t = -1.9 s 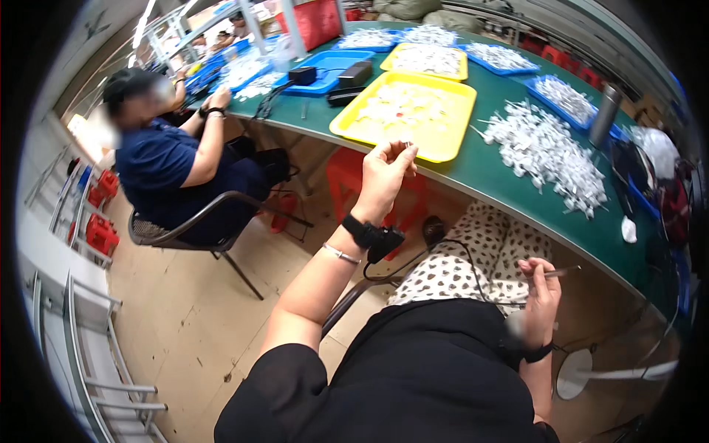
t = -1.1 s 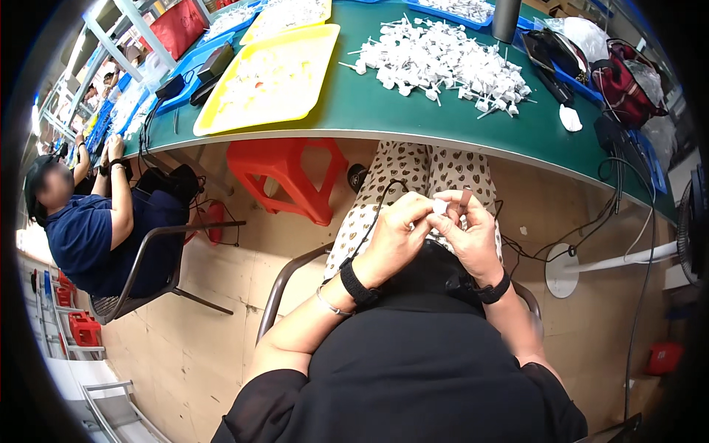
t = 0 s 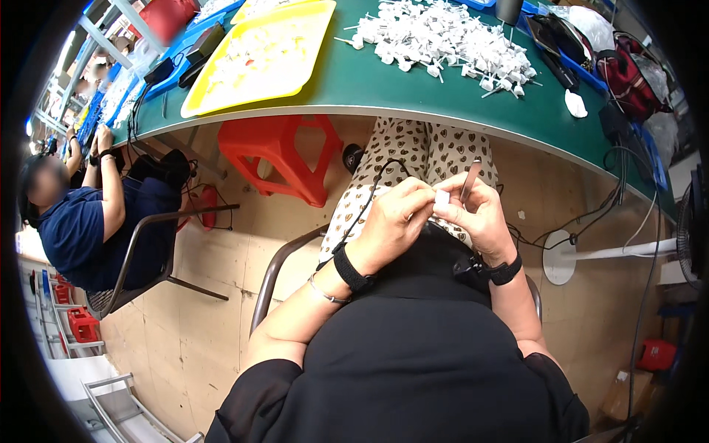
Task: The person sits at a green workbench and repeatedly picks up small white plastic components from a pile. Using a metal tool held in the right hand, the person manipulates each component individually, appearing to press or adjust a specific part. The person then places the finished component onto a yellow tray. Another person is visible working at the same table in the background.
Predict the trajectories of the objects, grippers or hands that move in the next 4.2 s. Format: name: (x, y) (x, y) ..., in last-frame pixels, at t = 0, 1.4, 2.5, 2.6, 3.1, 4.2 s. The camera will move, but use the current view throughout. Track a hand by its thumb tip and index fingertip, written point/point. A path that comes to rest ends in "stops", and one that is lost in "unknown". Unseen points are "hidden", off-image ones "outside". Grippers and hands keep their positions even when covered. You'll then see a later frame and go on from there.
metal tweezers: (469, 184) (465, 185) (457, 174) (455, 174) (456, 175) (441, 180)
small white plastic component: (442, 198) (440, 198) (429, 179) (430, 180) (435, 187) (424, 190)
left hand: (434, 205)/(437, 198) (436, 209)/(437, 201) (431, 199)/(422, 180) (430, 200)/(421, 183) (429, 189)/(432, 173) (411, 178)/(420, 181)
right hand: (435, 207)/(436, 189) (434, 201)/(434, 192) (436, 196)/(431, 186) (435, 197)/(430, 187) (435, 198)/(429, 192) (428, 200)/(428, 208)

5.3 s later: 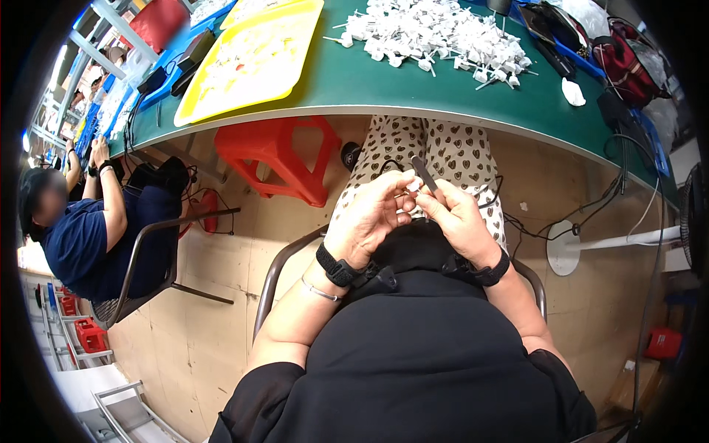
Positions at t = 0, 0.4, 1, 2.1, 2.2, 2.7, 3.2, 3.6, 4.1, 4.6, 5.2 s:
metal tweezers: (429, 181) (426, 182) (424, 192) (494, 170) (489, 172) (495, 168) (465, 170) (463, 167) (498, 173) (490, 177) (490, 187)
small white plastic component: (414, 184) (415, 185) (417, 198) (433, 192) (431, 190) (433, 189) (438, 201) (436, 200) (433, 195) stops
left hand: (406, 173)/(411, 182) (407, 175)/(410, 187) (404, 185)/(411, 188) (433, 197)/(432, 190) (431, 196)/(430, 190) (435, 196)/(436, 187) (438, 208)/(441, 199) (435, 209)/(440, 201) (435, 204)/(441, 197) (427, 194)/(429, 190) (426, 199)/(430, 189)
right hand: (419, 196)/(425, 205) (416, 199)/(423, 208) (417, 204)/(416, 196) (499, 166)/(476, 168) (481, 175)/(468, 166) (473, 168)/(463, 163) (438, 195)/(440, 187) (437, 194)/(439, 188) (516, 149)/(487, 165) (464, 180)/(464, 168) (448, 188)/(449, 182)

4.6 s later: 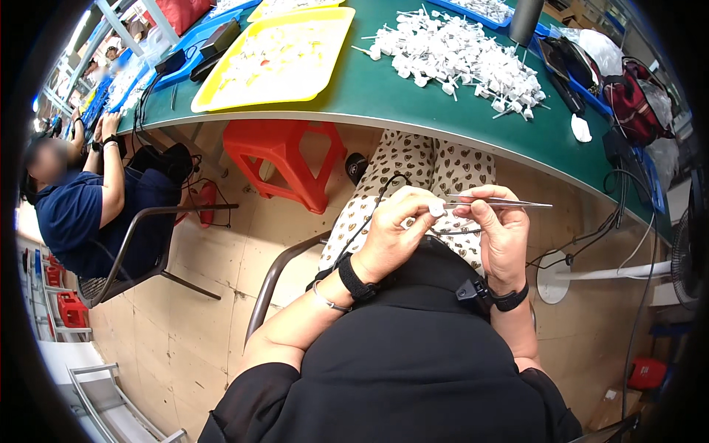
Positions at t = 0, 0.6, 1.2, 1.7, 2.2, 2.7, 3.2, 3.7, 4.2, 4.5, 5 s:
metal tweezers: (498, 203) (497, 212) (498, 211) (498, 210) (499, 209) (495, 210) (498, 219) (497, 216) (498, 215) (499, 214) (494, 220)
right hand: (474, 204)/(474, 192) (458, 210)/(459, 203) (464, 207)/(462, 203) (461, 206)/(459, 204) (464, 204)/(462, 202) (457, 208)/(455, 207) (457, 211)/(457, 207) (456, 210)/(456, 206) (458, 208)/(456, 207) (462, 208)/(461, 207) (453, 214)/(456, 212)

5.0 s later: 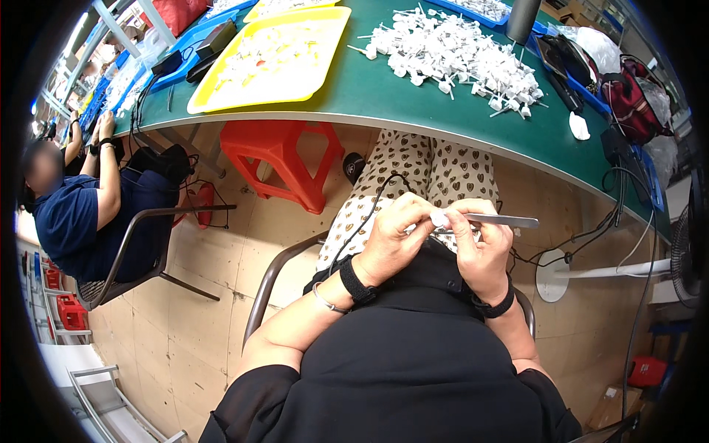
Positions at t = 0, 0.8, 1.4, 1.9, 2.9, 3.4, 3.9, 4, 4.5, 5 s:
metal tweezers: (492, 219) (495, 221) (496, 218) (497, 217) (496, 217) (496, 218) (492, 220) (491, 220) (499, 222) (484, 203)
right hand: (451, 213)/(453, 211) (451, 214)/(453, 208) (451, 213)/(454, 210) (454, 212)/(456, 210) (454, 212)/(454, 211) (454, 212)/(455, 210) (450, 212)/(454, 209) (449, 212)/(453, 210) (457, 214)/(459, 206) (463, 201)/(451, 193)

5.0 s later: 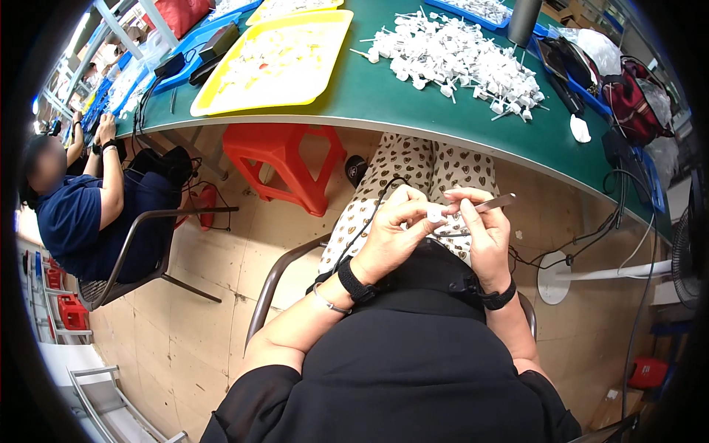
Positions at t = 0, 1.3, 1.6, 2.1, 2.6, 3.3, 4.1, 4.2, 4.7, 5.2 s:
metal tweezers: (485, 206) (451, 219) (460, 215) (455, 217) (462, 209) (489, 199) (496, 199) (500, 196) (510, 197) (495, 212)
small white plastic component: hidden hidden hidden hidden hidden hidden hidden hidden (444, 189) (435, 206)
left hand: (439, 220)/(442, 213) (424, 206)/(432, 212) (437, 211)/(443, 211) (444, 223)/(446, 208) (441, 219)/(436, 207) (317, 47)/(293, 25) (435, 63)/(426, 59) (435, 43)/(428, 42) (434, 187)/(434, 181) (437, 215)/(439, 205)
right hand: (464, 204)/(452, 196) (432, 224)/(431, 215) (437, 218)/(433, 211) (436, 214)/(430, 195) (443, 210)/(432, 198) (478, 193)/(460, 190) (486, 193)/(466, 189) (494, 191)/(473, 185) (503, 199)/(489, 185) (464, 209)/(460, 195)

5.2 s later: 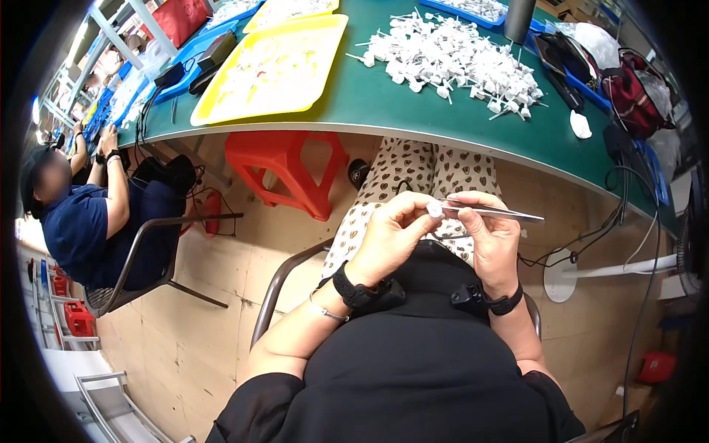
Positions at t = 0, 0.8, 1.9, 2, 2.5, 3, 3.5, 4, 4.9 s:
right hand: (463, 211)/(458, 197) (454, 210)/(452, 205) (458, 208)/(454, 205) (458, 208)/(455, 205) (459, 207)/(456, 204) (459, 208)/(455, 206) (451, 214)/(450, 214) stops

